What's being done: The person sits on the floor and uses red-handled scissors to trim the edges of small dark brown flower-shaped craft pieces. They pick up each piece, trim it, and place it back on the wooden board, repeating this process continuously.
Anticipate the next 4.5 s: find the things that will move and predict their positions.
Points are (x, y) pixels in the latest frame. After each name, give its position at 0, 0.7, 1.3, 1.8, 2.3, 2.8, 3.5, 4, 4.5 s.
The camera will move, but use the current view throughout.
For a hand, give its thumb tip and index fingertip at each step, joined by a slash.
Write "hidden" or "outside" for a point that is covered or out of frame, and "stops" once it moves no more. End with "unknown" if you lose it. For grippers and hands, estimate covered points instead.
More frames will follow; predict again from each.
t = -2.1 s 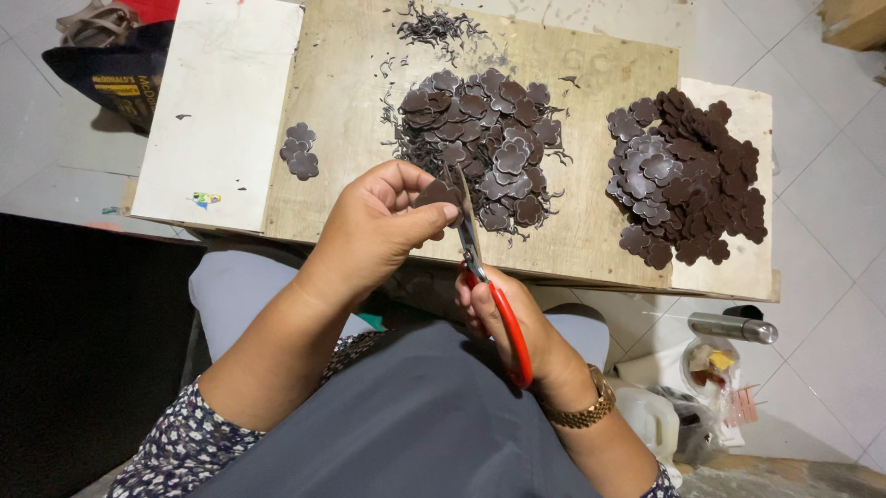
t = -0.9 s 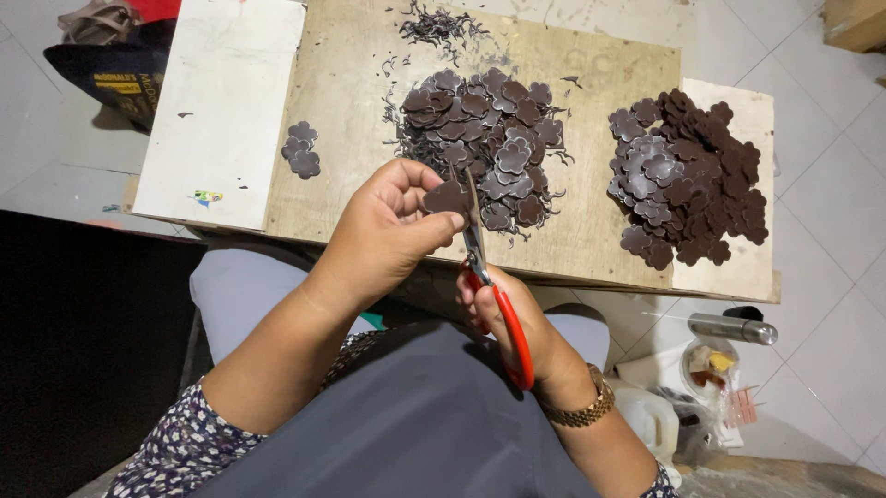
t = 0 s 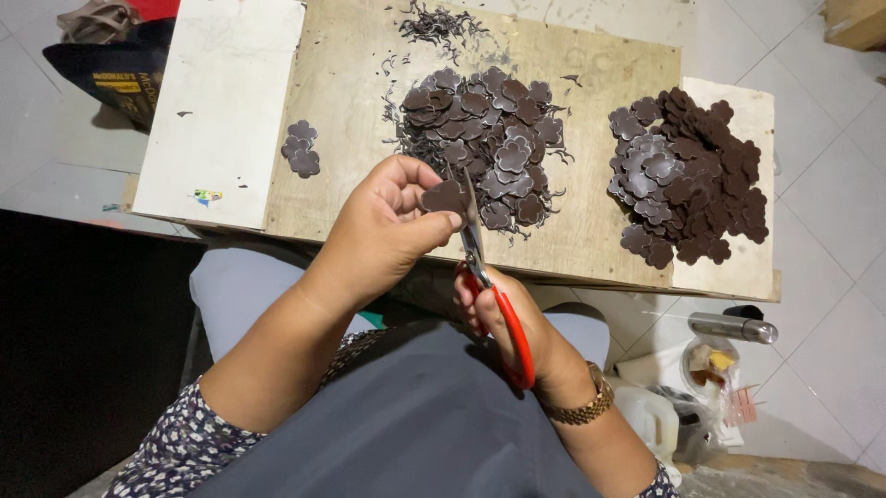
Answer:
dark brown flower-shaped piece: (444, 199) (438, 196) (444, 198) (447, 204) (451, 206) (460, 216) (459, 217) (468, 222) (458, 218)
left hand: (452, 215)/(440, 186) (443, 214)/(431, 184) (450, 215)/(437, 186) (453, 221)/(442, 194) (454, 218)/(444, 209) (466, 225)/(464, 224) (460, 219)/(460, 220) (467, 224)/(461, 226) (458, 219)/(452, 221)
right hand: (486, 298)/(465, 307) (474, 296)/(463, 307) (480, 294)/(462, 302) (477, 301)/(460, 298) (481, 301)/(453, 297) (488, 303)/(451, 280) (491, 293)/(452, 273) (494, 286)/(467, 295) (488, 281)/(473, 301)

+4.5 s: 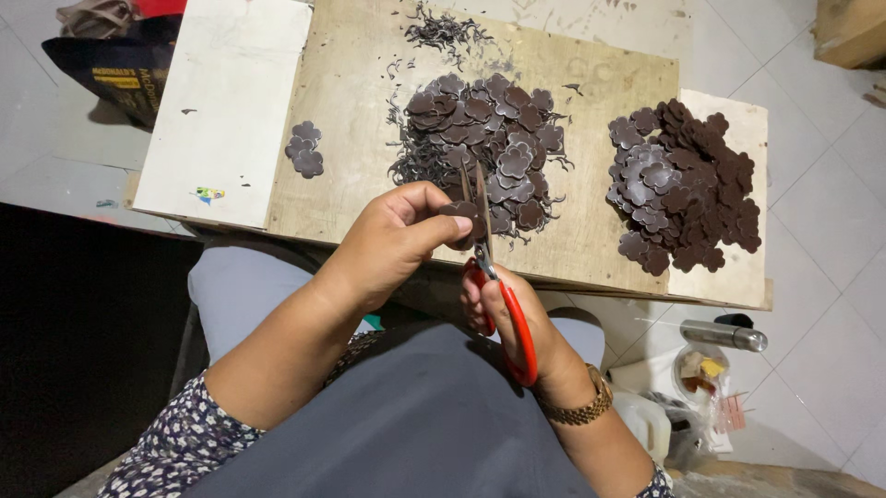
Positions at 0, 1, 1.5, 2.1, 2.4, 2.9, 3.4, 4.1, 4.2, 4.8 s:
red-handled scissors: (489, 271) (481, 269) (477, 271) (479, 250) (482, 266) (475, 272) stops
dark brown flower-shaped piece: (461, 221) (446, 212) (443, 207) (429, 189) (429, 189) (439, 199) (440, 200) (440, 202) (438, 203) (436, 209)
left hand: (461, 222)/(455, 224) (447, 217)/(442, 211) (449, 209)/(444, 213) (428, 190)/(436, 188) (433, 197)/(437, 173) (447, 207)/(433, 162) (449, 208)/(435, 170) (444, 210)/(429, 174) (445, 211)/(429, 173) (442, 216)/(429, 183)
right hand: (490, 283)/(473, 304) (482, 281)/(473, 307) (474, 292)/(453, 301) (454, 284)/(475, 267) (471, 290)/(453, 281) (473, 288)/(448, 292) (476, 286)/(457, 299) (480, 290)/(462, 308) (477, 293)/(463, 309) (485, 304)/(462, 313)

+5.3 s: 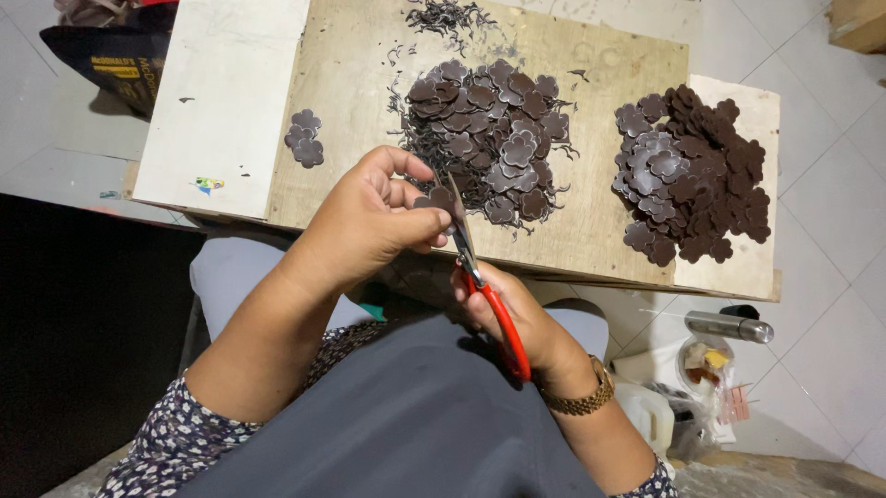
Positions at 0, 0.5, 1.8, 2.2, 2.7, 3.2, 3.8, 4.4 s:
red-handled scissors: (471, 273) (474, 269) (480, 266) (485, 265) (491, 260) (486, 261) (481, 260) (485, 253)
dark brown flower-shaped piece: (435, 203) (438, 201) (455, 205) (460, 210) (471, 211) (459, 209) (444, 202) (438, 188)
left hand: (443, 213)/(429, 174) (442, 210)/(429, 180) (456, 211)/(442, 201) (465, 216)/(457, 214) (472, 214)/(463, 215) (461, 214)/(457, 209) (448, 197)/(445, 198) (442, 192)/(447, 191)
right hand: (467, 299)/(459, 302) (473, 290)/(463, 301) (486, 290)/(450, 286) (490, 283)/(451, 276) (491, 273)/(467, 288) (490, 274)/(473, 295) (482, 276)/(472, 302) (483, 268)/(471, 291)

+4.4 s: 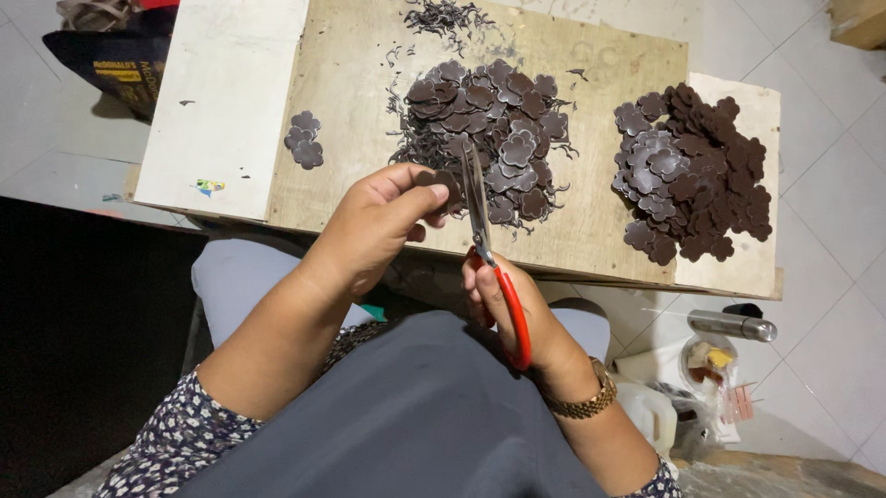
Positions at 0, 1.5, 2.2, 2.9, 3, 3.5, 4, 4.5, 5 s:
red-handled scissors: (485, 253) (479, 258) (481, 252) (464, 241) (446, 228) (440, 212) (460, 254) (458, 261) (464, 266)
dark brown flower-shaped piece: (438, 188) (450, 190) (444, 177) (395, 162) (373, 159) (363, 153) (406, 180) (417, 187) (424, 189)
left hand: (441, 192)/(446, 192) (455, 198)/(450, 183) (450, 187)/(444, 171) (399, 182)/(381, 151) (378, 179)/(364, 144) (359, 173)/(346, 132) (414, 196)/(398, 151) (421, 203)/(405, 162) (427, 203)/(410, 162)
right hand: (482, 268)/(471, 291) (478, 278)/(457, 288) (487, 273)/(467, 292) (439, 270)/(468, 252) (425, 271)/(462, 237) (420, 260)/(476, 208) (465, 271)/(451, 301) (467, 280)/(434, 288) (455, 291)/(451, 288)

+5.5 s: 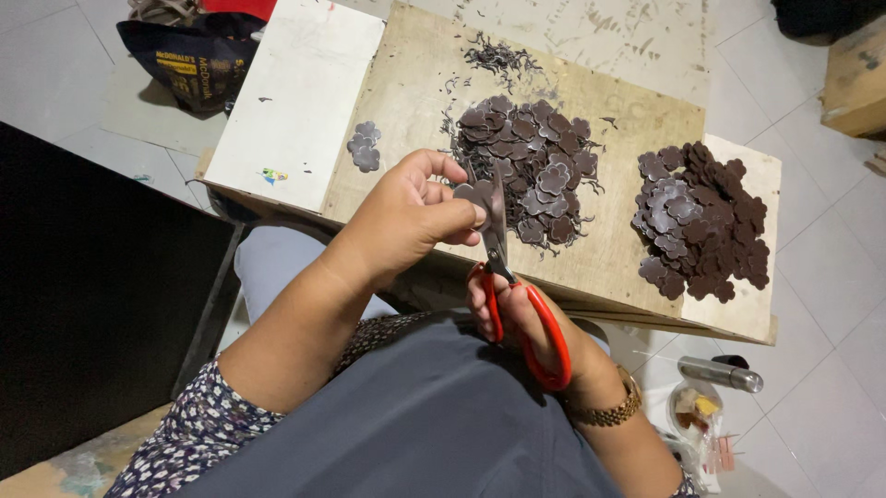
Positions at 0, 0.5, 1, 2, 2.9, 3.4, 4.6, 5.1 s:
dark brown flower-shaped piece: (473, 201) (473, 200) (478, 216) (477, 209) (502, 230) (503, 227) (497, 227) (488, 223)
left hand: (473, 209)/(464, 178) (473, 210)/(464, 180) (479, 221)/(474, 217) (478, 216)/(469, 196) (500, 235)/(493, 231) (503, 233)/(493, 231) (492, 227)/(491, 226) (486, 223)/(488, 221)
right hand: (516, 283)/(473, 300) (504, 283)/(478, 297) (502, 300)/(469, 298) (508, 293)/(479, 303) (513, 303)/(477, 282) (517, 292)/(480, 284) (514, 298)/(487, 302) (515, 294)/(493, 310)

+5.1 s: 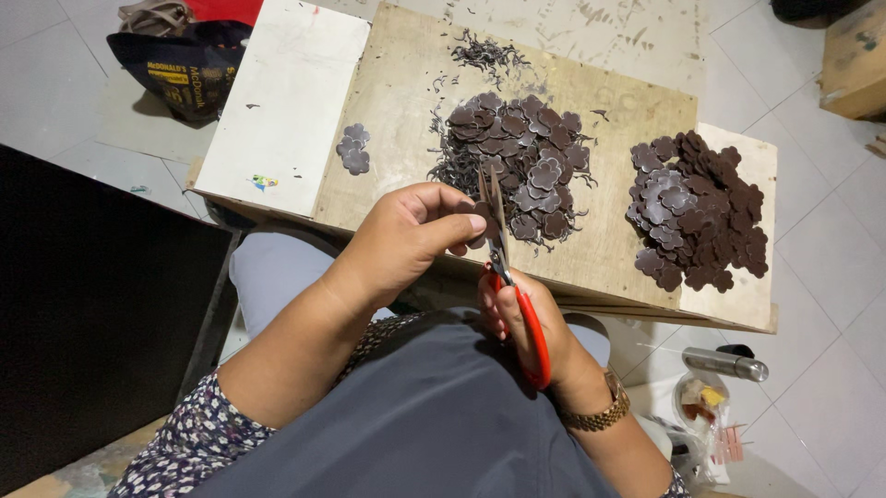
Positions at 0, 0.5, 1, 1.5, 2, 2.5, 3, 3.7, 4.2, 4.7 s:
red-handled scissors: (500, 270) (495, 272) (499, 259) (552, 252) (592, 232) (592, 220) (593, 217) (595, 216) (552, 220) (566, 218)
dark brown flower-shaped piece: (478, 221) (462, 220) (460, 207) (427, 212) (392, 187) (357, 162) stops
left hand: (476, 221)/(478, 219) (463, 214)/(463, 213) (453, 201)/(465, 207) (433, 208)/(433, 204) (384, 141)/(335, 103) (486, 238)/(452, 160) (491, 203)/(452, 142) (520, 238)/(524, 198) (524, 239)/(525, 212) (521, 234)/(525, 207)
right hand: (507, 291)/(487, 308) (497, 293)/(486, 312) (481, 275)/(492, 292) (533, 255)/(541, 254) (569, 245)/(587, 255) (578, 219)/(603, 216) (576, 226)/(594, 229) (576, 224)/(596, 230) (526, 225)/(561, 221) (531, 223)/(564, 223)

